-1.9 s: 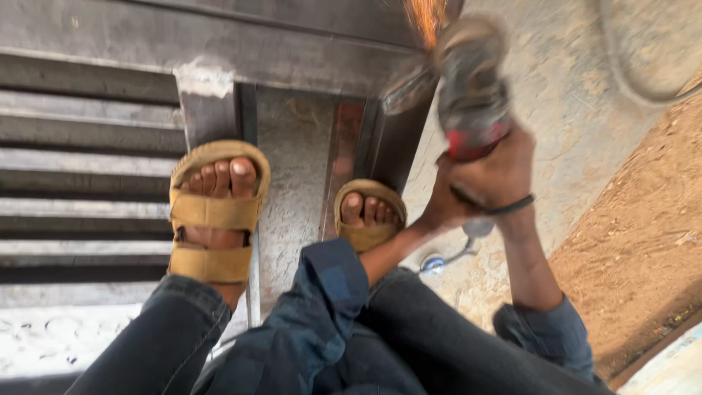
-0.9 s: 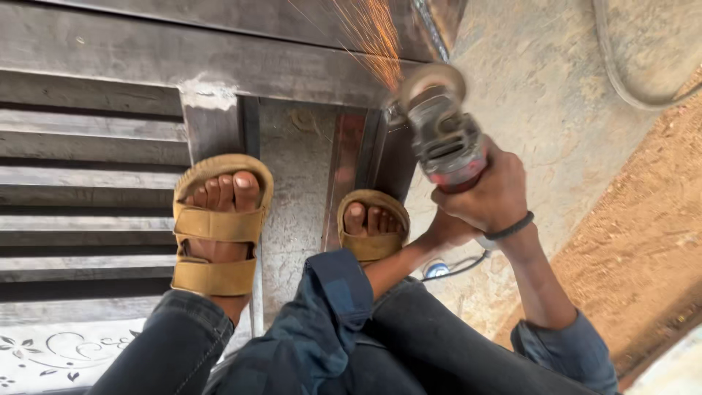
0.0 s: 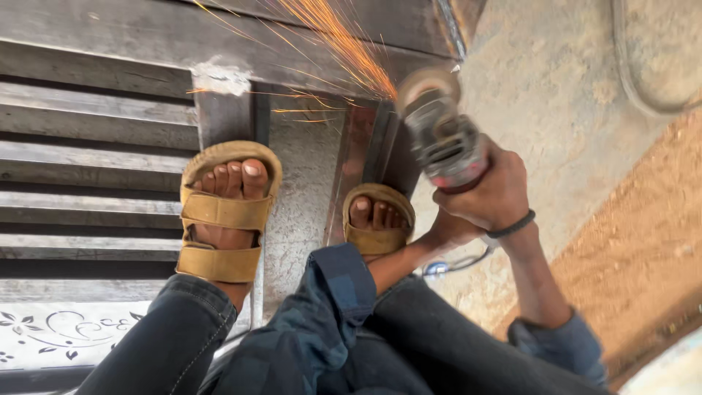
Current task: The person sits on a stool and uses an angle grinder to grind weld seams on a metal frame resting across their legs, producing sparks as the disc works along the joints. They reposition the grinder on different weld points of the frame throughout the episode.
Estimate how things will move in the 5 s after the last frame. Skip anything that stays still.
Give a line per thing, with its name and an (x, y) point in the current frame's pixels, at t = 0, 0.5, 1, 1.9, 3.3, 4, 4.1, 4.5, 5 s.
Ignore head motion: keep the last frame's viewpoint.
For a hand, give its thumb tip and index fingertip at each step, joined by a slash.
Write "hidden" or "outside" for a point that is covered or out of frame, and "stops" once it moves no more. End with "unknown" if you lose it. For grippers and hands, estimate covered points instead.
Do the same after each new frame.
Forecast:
red and grey angle grinder: (451, 155) (447, 142) (477, 120) (521, 96) (502, 120) (494, 118) (501, 116) (486, 128) (471, 139)
left hand: (502, 228)/(491, 178) (499, 224)/(491, 178) (501, 219)/(493, 177) (516, 208)/(513, 172) (519, 223)/(515, 168) (518, 217)/(513, 160) (517, 216)/(511, 162) (513, 221)/(503, 162) (511, 224)/(506, 169)
right hand: (443, 180)/(465, 140) (439, 175)/(459, 133) (442, 169)/(465, 128) (478, 143)/(496, 110) (466, 163)/(492, 124) (463, 164)/(483, 122) (464, 164)/(483, 119) (458, 169)/(479, 122) (454, 174)/(471, 127)

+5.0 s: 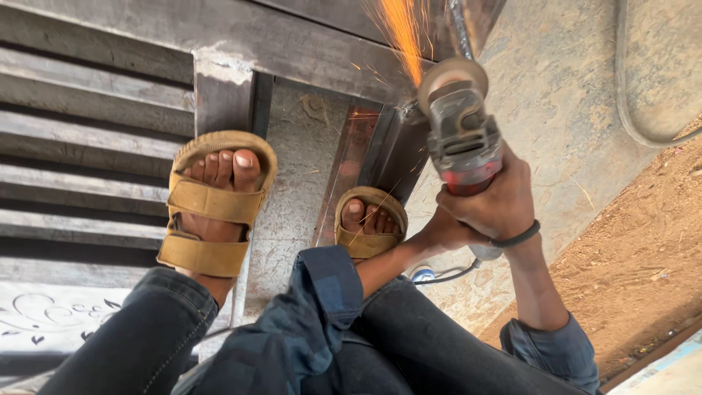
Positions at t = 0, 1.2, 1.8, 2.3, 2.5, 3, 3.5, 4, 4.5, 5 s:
red and grey angle grinder: (466, 153) (489, 135) (448, 160) (492, 136) (449, 162) (467, 149) (495, 133) (449, 158) (468, 145) (480, 146)
left hand: (499, 240)/(498, 186) (499, 238)/(491, 188) (496, 240)/(491, 201) (494, 240)/(491, 196) (495, 249)/(492, 203) (496, 247)/(491, 199) (496, 242)/(489, 191) (494, 247)/(488, 192) (492, 246)/(486, 189) (491, 247)/(484, 188)
right hand: (447, 187)/(467, 141) (445, 182)/(471, 140) (440, 193)/(457, 154) (449, 182)/(465, 146) (440, 196)/(458, 152) (441, 189)/(459, 148) (446, 176)/(464, 139) (433, 191)/(452, 146) (437, 185)/(459, 146) (440, 184)/(464, 147)

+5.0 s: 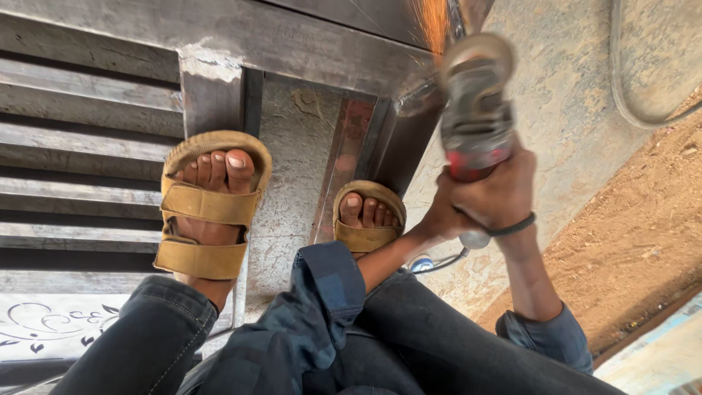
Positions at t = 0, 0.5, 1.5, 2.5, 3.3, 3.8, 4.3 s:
red and grey angle grinder: (476, 134) (444, 153) (444, 155) (449, 146) (449, 154) (490, 129) (509, 120)
left hand: (489, 234)/(481, 175) (496, 230)/(487, 170) (494, 231)/(488, 177) (493, 233)/(485, 180) (497, 236)/(492, 184) (503, 230)/(497, 189) (511, 227)/(503, 175)
right hand: (438, 175)/(461, 136) (434, 186)/(453, 145) (436, 182)/(458, 138) (436, 183)/(454, 138) (436, 191)/(456, 146) (449, 176)/(465, 140) (456, 171)/(472, 135)

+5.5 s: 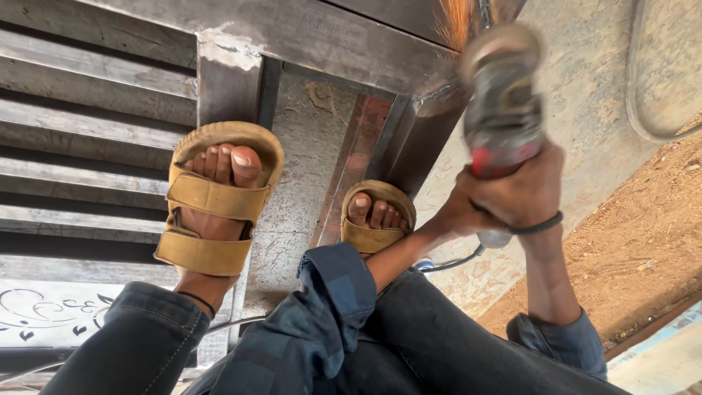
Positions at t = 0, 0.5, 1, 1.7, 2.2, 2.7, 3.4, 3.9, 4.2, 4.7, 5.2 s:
red and grey angle grinder: (502, 127) (491, 147) (530, 125) (506, 140) (526, 122) (496, 139) (513, 122) (503, 132) (513, 132) (539, 127) (512, 124)
left hand: (510, 231)/(502, 177) (510, 238)/(514, 185) (515, 235)/(518, 186) (513, 238)/(517, 189) (514, 232)/(508, 178) (511, 233)/(510, 174) (515, 224)/(517, 177) (515, 229)/(518, 173) (514, 230)/(521, 182) (516, 229)/(521, 189) (512, 230)/(518, 176)
right hand: (459, 173)/(484, 135) (466, 177)/(489, 147) (475, 169)/(499, 148) (471, 173)/(496, 145) (473, 165)/(499, 141) (468, 168)/(493, 138) (471, 163)/(501, 128) (472, 165)/(502, 129) (474, 168)/(503, 134) (489, 163)/(513, 136) (472, 165)/(502, 130)

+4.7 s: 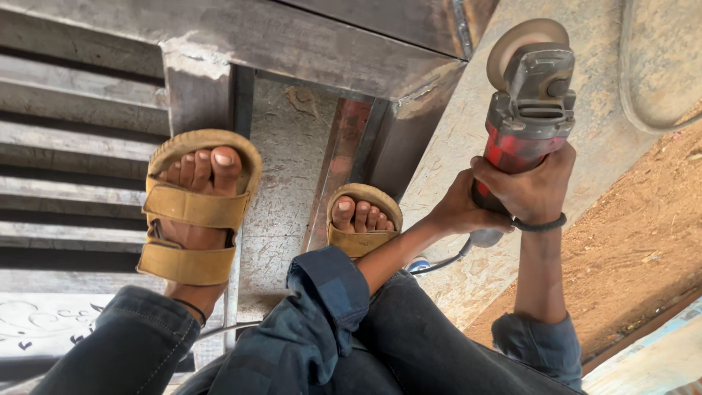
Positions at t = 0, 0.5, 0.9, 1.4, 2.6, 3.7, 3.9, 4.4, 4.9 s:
red and grey angle grinder: (528, 122) (499, 120) (500, 131) (493, 142) (488, 146) (500, 145) (497, 133) (497, 140) (504, 128)
left hand: (509, 227)/(513, 186) (504, 228)/(509, 172) (506, 233)/(507, 184) (507, 238)/(509, 173) (512, 230)/(519, 176) (502, 248)/(513, 195) (502, 238)/(513, 182) stops
right hand: (476, 160)/(500, 133) (458, 164)/(488, 127) (454, 178)/(476, 139) (457, 179)/(480, 139) (458, 172)/(486, 131) (462, 181)/(494, 148) (460, 170)/(494, 135) stops

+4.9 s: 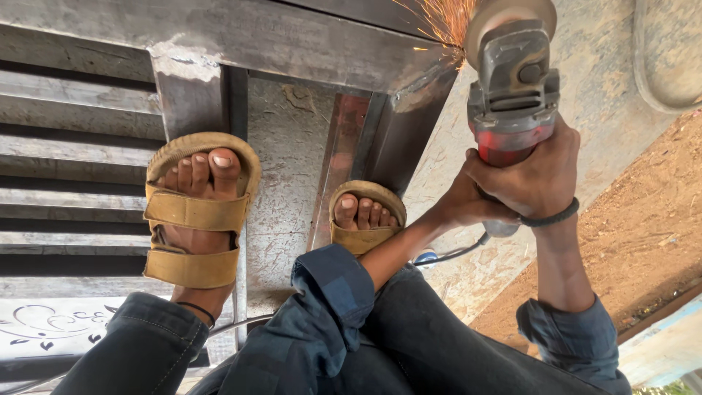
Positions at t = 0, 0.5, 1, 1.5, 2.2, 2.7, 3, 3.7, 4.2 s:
red and grey angle grinder: (512, 113) (502, 125) (497, 123) (495, 124) (500, 127) (499, 114) (505, 123) (501, 126) (503, 116)
left hand: (516, 226)/(522, 165) (506, 226)/(509, 164) (495, 229)/(494, 174) (484, 231)/(489, 194) (487, 236)/(488, 196) (487, 230)/(486, 183) stops
right hand: (466, 161)/(497, 116) (460, 162)/(493, 118) (452, 162)/(488, 127) (445, 165)/(478, 131) (447, 164)/(475, 135) (445, 159)/(474, 132) (446, 167)/(478, 141) (447, 169)/(485, 136) (447, 162)/(480, 133)

